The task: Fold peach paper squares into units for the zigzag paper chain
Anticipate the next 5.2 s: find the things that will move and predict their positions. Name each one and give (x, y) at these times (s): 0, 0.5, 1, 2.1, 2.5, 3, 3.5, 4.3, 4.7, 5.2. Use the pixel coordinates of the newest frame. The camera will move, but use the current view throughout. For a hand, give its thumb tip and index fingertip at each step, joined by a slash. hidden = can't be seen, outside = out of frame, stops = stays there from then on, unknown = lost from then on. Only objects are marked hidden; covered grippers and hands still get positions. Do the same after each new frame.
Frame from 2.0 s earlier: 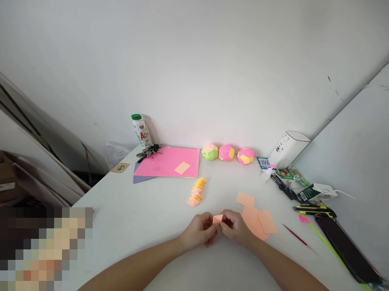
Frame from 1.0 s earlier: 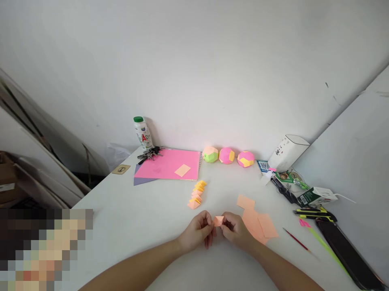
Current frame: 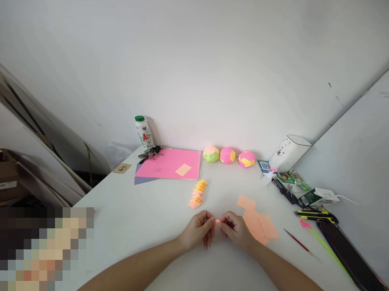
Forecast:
folded peach paper unit: (218, 221) (219, 215) (195, 207) stops
peach paper square: (247, 203) (247, 203) (247, 203) (246, 202) (245, 199) (216, 237) (220, 238) (215, 219) (214, 217) (217, 216)
pile of peach paper squares: (261, 226) (261, 226) (261, 226) (261, 226) (261, 226) (261, 226) (258, 223) (259, 204) stops
left hand: (216, 216)/(213, 224) (224, 254)/(221, 254) (224, 285)/(235, 260) (224, 285)/(235, 262) (222, 279)/(236, 264) (215, 222)/(223, 227) (220, 231)/(223, 233) (215, 213)/(212, 217) (213, 214)/(215, 218) (216, 214)/(213, 224)
right hand: (220, 222)/(222, 226) (223, 214)/(223, 218) (200, 208)/(200, 210) (247, 205)/(246, 195) (246, 204)/(247, 197) (221, 234)/(222, 243) (245, 253)/(236, 231) (227, 222)/(220, 211) (220, 226)/(216, 225) (222, 220)/(223, 228)

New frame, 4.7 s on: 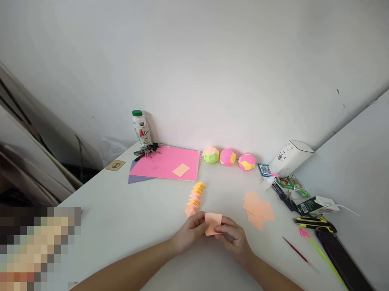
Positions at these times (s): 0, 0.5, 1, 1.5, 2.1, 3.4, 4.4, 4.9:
left hand: (212, 221)/(213, 225) (215, 220)/(211, 231) (214, 220)/(206, 227) (215, 222)/(211, 232) (216, 228)/(209, 237) (217, 227)/(213, 231) (217, 227)/(212, 234) (217, 230)/(211, 236)
right hand: (218, 234)/(214, 232) (221, 227)/(221, 235) (221, 225)/(222, 218) (221, 230)/(222, 232) (218, 231)/(215, 236) (219, 227)/(219, 233) (219, 224)/(223, 235) (219, 225)/(224, 236)

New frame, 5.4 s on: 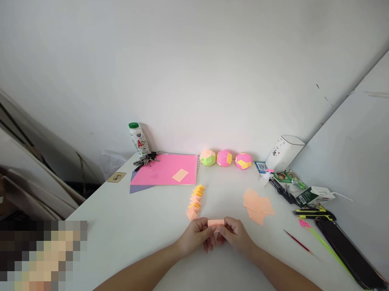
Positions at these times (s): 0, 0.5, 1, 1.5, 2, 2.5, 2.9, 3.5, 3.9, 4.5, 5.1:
left hand: (216, 224)/(210, 232) (218, 229)/(211, 234) (218, 227)/(211, 234) (219, 226)/(211, 233) (219, 232)/(216, 239) (218, 238)/(214, 244) (215, 230)/(216, 235) (217, 238)/(214, 240) (211, 230)/(209, 230) (211, 223)/(206, 225) (212, 217)/(209, 222)
right hand: (218, 226)/(223, 234) (218, 225)/(224, 234) (219, 224)/(224, 234) (219, 224)/(225, 234) (218, 227)/(224, 236) (220, 237)/(218, 241) (226, 228)/(228, 229) (218, 234)/(220, 239) (221, 229)/(224, 232) (220, 229)/(228, 232) (217, 233)/(223, 237)

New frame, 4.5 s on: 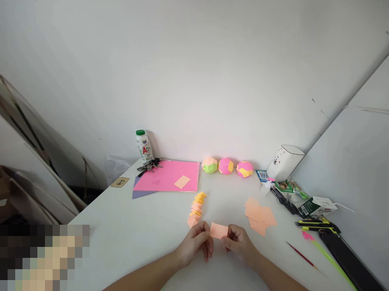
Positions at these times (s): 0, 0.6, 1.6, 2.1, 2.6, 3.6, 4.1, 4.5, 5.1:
peach paper square: (219, 231) (217, 236) (216, 241) (213, 233) (217, 232) (216, 227) stops
left hand: (212, 231)/(207, 234) (213, 225)/(210, 230) (218, 235)/(217, 233) (216, 227)/(217, 237) (216, 230)/(220, 234) (215, 223)/(214, 238) (217, 231)/(215, 237) (218, 230)/(218, 241) (217, 230)/(214, 239)
right hand: (221, 238)/(229, 242) (218, 242)/(224, 247) (224, 239)/(222, 244) (219, 247)/(215, 242) (219, 237)/(218, 243) (219, 230)/(221, 238) (219, 227)/(222, 236) (219, 226)/(222, 236) (218, 230)/(221, 238)

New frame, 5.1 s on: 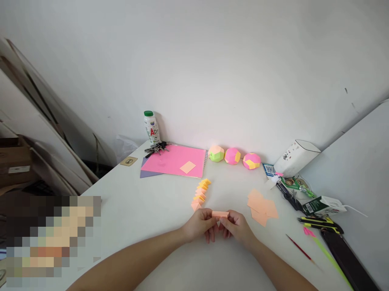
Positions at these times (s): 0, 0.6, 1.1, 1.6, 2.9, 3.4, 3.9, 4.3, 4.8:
peach paper square: (220, 215) (220, 216) (219, 217) (218, 215) (220, 213) (221, 219) (222, 224) (221, 226) (219, 228)
left hand: (221, 216)/(216, 224) (222, 218)/(217, 225) (222, 222)/(216, 226) (219, 221)/(216, 228) (218, 214)/(211, 213) (221, 222)/(223, 223) (220, 220)/(211, 220) (220, 224)/(224, 216) (219, 223)/(222, 219)
right hand: (221, 217)/(223, 224) (221, 217)/(225, 225) (220, 221)/(221, 226) (226, 224)/(226, 224) (230, 219)/(231, 220) (225, 218)/(225, 222) (225, 219)/(230, 228) (224, 220)/(229, 228) (221, 221)/(227, 229)

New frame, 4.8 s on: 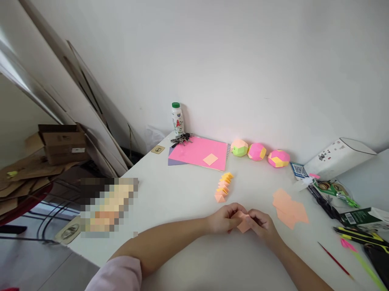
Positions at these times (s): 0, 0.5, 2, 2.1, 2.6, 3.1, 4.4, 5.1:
left hand: (244, 219)/(247, 215) (244, 219)/(249, 214) (247, 220)/(251, 222) (247, 220)/(251, 222) (246, 219)/(244, 216) (247, 220)/(244, 216) (245, 214)/(239, 217) (244, 217)/(240, 217)
right hand: (247, 217)/(252, 226) (247, 219)/(250, 227) (249, 217)/(250, 220) (249, 217)/(250, 220) (251, 217)/(254, 222) (249, 217)/(247, 219) (248, 219)/(246, 222) (246, 220)/(244, 223)

